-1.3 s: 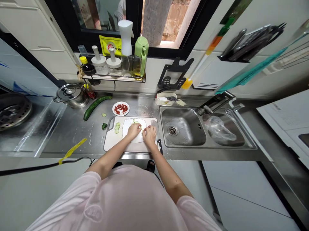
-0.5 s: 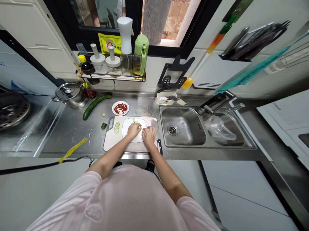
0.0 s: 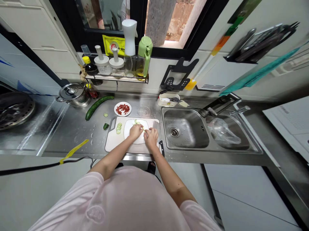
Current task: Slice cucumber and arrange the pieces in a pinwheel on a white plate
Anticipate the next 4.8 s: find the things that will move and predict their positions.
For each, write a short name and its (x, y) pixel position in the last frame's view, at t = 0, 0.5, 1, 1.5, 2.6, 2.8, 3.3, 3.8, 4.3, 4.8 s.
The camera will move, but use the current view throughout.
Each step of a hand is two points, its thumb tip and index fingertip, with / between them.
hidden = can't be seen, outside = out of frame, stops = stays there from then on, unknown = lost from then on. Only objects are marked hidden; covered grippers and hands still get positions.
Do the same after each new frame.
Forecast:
thin cucumber slice: (118, 132) (118, 132) (118, 132) (118, 132) (117, 131) (118, 131) (126, 128) (132, 130) (135, 130) (134, 128)
left hand: (143, 129)/(143, 127) (142, 130)/(142, 129) (138, 136)/(138, 134) (116, 133)/(115, 131) (118, 133)/(116, 132) (118, 133)/(116, 132) (125, 128)/(124, 126) (132, 131)/(131, 128) (130, 129)/(138, 141) (132, 126)/(136, 134)
right hand: (146, 133)/(145, 131) (146, 134)/(145, 132) (146, 136)/(145, 134) (149, 136)/(148, 135) (149, 138)/(148, 136) (149, 138)/(147, 136) (145, 133)/(143, 131) (134, 129)/(132, 130) (138, 128)/(137, 129) (138, 129)/(136, 130)

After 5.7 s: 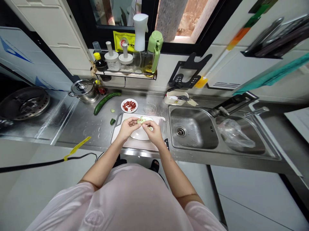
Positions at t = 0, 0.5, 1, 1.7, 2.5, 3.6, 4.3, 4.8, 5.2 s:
thin cucumber slice: (140, 122) (140, 121) (143, 121) (149, 125) stops
left hand: (142, 125)/(140, 120) (142, 124)/(140, 120) (142, 123)/(141, 120) (149, 127)/(147, 125) (148, 128)/(148, 127) stops
right hand: (143, 125)/(143, 125) (144, 125)/(143, 124) (146, 123)/(145, 124) (152, 124)/(152, 125) (152, 125)/(152, 126) (152, 126)/(152, 125) (153, 125)/(153, 126) (155, 127)/(154, 126) (152, 127)/(151, 128)

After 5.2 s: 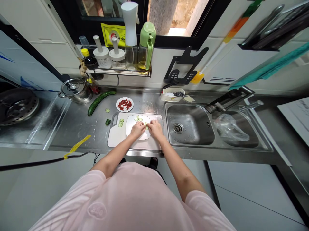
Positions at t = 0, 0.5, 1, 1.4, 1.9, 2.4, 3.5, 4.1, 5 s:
left hand: (146, 127)/(146, 127) (145, 128)/(146, 128) (145, 128)/(146, 127) (145, 128)/(147, 127) (145, 128)/(147, 127) (143, 128)/(146, 127) (141, 131)/(143, 128) (119, 128)/(117, 125) (119, 126)/(118, 125)
right hand: (148, 126)/(148, 127) (148, 126)/(147, 126) (150, 126)/(148, 123) (150, 127)/(148, 125) (150, 126)/(148, 126) (151, 127)/(150, 125) (149, 129)/(148, 126) (149, 133)/(147, 131) (149, 134)/(147, 132)

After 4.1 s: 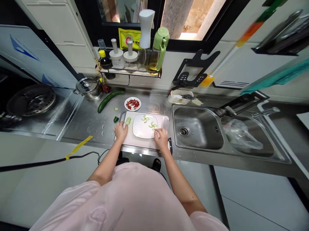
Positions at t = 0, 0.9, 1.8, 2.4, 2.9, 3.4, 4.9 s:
thin cucumber slice: (127, 123) (127, 122) (140, 123) (145, 123) (146, 122) (146, 121) (146, 128)
left hand: (126, 125)/(125, 122) (127, 124)/(126, 123) (139, 122)/(137, 117) (145, 125)/(143, 118) (144, 120)/(147, 128) (146, 124)/(145, 121) (146, 130)/(145, 126)
right hand: (156, 132)/(154, 130) (156, 133)/(154, 131) (149, 125)/(147, 123) (148, 125)/(146, 126) (150, 124)/(148, 124) (149, 125)/(147, 125) (148, 131)/(147, 132)

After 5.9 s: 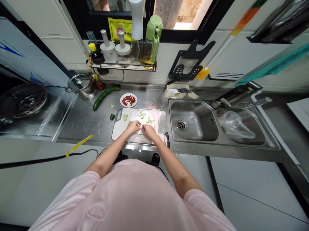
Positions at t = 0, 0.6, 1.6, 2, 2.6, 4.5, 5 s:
thin cucumber slice: (125, 118) (125, 118) (125, 118) (125, 118) (125, 118) (126, 118) (136, 118)
left hand: (139, 128)/(141, 126) (139, 128)/(141, 125) (140, 128)/(141, 126) (140, 128)/(141, 126) (140, 127)/(141, 125) (127, 119)/(126, 118) (136, 119)/(134, 117)
right hand: (143, 129)/(142, 130) (142, 129)/(142, 130) (142, 131)/(142, 130) (142, 131)/(142, 131) (143, 130)/(143, 129) (147, 129)/(146, 129) (144, 120)/(143, 118)

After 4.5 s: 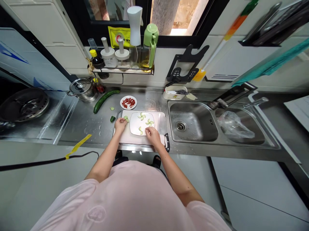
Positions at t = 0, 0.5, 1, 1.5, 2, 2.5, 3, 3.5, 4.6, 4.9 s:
thin cucumber slice: (127, 120) (136, 119) (140, 119) (140, 118) (138, 118) (135, 115) (137, 115) (137, 117) (140, 125) (141, 129)
left hand: (128, 120)/(126, 120) (136, 120)/(134, 118) (137, 120)/(137, 118) (137, 116)/(144, 125) (136, 116)/(139, 118) (137, 117)/(134, 115) (138, 118)/(134, 114) (139, 118)/(135, 116) (140, 127)/(138, 125) (140, 130)/(139, 129)
right hand: (147, 130)/(146, 130) (144, 121)/(142, 119) (142, 117)/(141, 120) (142, 115)/(142, 117) (140, 115)/(140, 118) (139, 115)/(139, 117) (140, 115)/(140, 118) (141, 118)/(140, 119) (144, 124)/(143, 124) (143, 128)/(143, 128)

